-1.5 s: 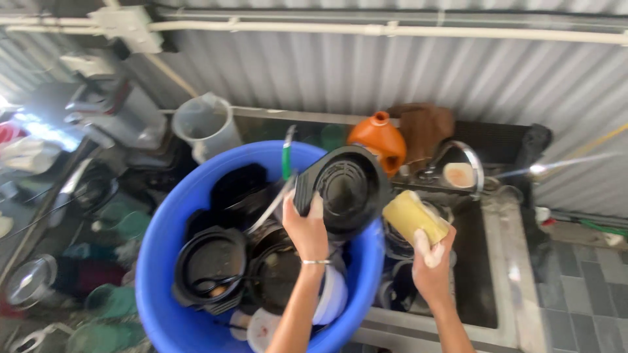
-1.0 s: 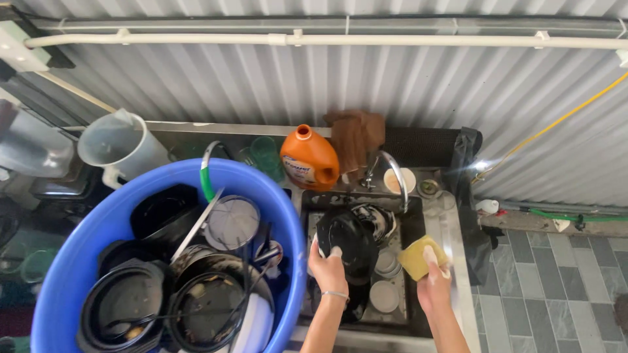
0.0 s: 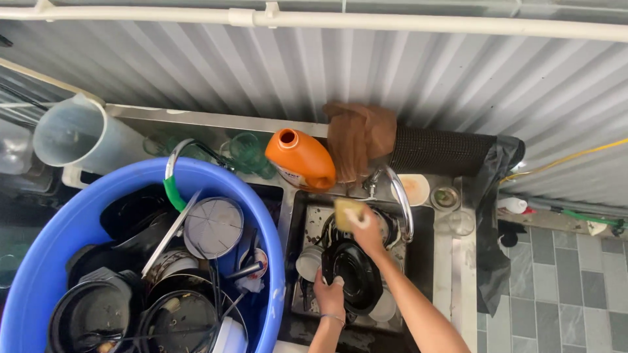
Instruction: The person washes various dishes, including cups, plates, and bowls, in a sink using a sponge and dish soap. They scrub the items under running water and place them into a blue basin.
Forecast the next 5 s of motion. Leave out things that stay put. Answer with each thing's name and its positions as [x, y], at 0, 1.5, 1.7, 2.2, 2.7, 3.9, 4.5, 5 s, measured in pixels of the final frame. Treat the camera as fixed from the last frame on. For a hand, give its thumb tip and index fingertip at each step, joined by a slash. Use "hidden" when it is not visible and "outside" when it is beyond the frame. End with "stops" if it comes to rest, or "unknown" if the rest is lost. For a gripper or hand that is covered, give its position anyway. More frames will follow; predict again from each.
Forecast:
black plastic bowl: [353, 277] [373, 259] [376, 245] [380, 234] [381, 223] [361, 243] [372, 262] [349, 249]
yellow sponge: [348, 214] [403, 257] [409, 261] [430, 273] [433, 246] [412, 252] [368, 255] [358, 272]
left hand: [340, 277]/[327, 261] [366, 261]/[355, 242] [374, 255]/[356, 236] [361, 243]/[352, 231] [372, 241]/[356, 224] [345, 266]/[325, 259] [349, 273]/[345, 267] [339, 271]/[333, 260]
right hand: [348, 211]/[350, 210] [407, 241]/[403, 235] [413, 247]/[408, 246] [437, 258]/[433, 252] [417, 243]/[432, 226] [412, 260]/[427, 252] [370, 270]/[358, 253] [364, 288]/[346, 271]

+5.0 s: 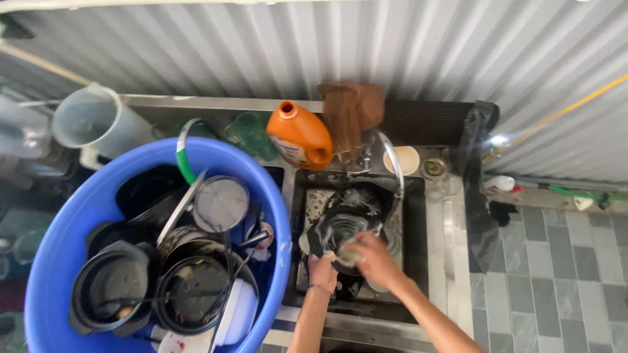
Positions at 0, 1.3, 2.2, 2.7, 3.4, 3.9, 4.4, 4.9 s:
black plastic bowl: [343, 235] [381, 254] [374, 235] [379, 225] [389, 215] [358, 202] [359, 218] [357, 216]
yellow sponge: [350, 252] [417, 257] [382, 257] [408, 257] [434, 249] [428, 240] [406, 201] [409, 169]
left hand: [335, 256]/[329, 246] [363, 257]/[359, 246] [338, 229]/[364, 221] [381, 211]/[383, 215] [386, 214]/[384, 208] [373, 223]/[375, 206] [377, 250]/[383, 225] [377, 215]/[369, 204]
right hand: [357, 267]/[340, 251] [396, 268]/[397, 249] [389, 268]/[370, 251] [401, 262]/[402, 241] [424, 247]/[430, 233] [421, 241]/[427, 229] [405, 204]/[413, 201] [390, 180]/[403, 156]

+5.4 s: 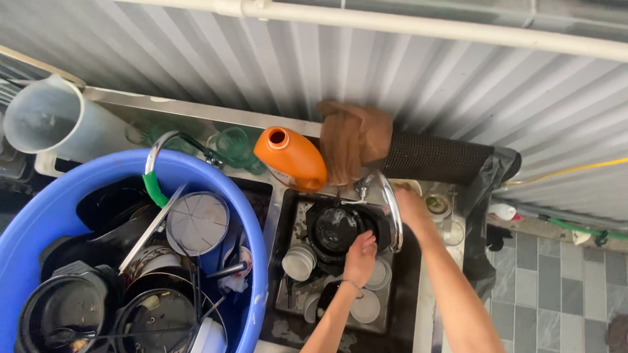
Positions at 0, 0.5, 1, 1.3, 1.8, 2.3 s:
yellow sponge: [404, 191] [374, 224] [376, 214] [370, 223] [349, 252] [329, 262]
left hand: [372, 243]/[370, 231] [344, 201]/[344, 199] [362, 214]/[362, 198] [355, 221]/[344, 196] [197, 296]/[179, 276] [215, 295]/[208, 294]
right hand: [389, 205]/[392, 191] [377, 223]/[380, 207] [374, 214]/[382, 207] [367, 225]/[367, 214] [354, 241]/[346, 239] [338, 255]/[332, 249]

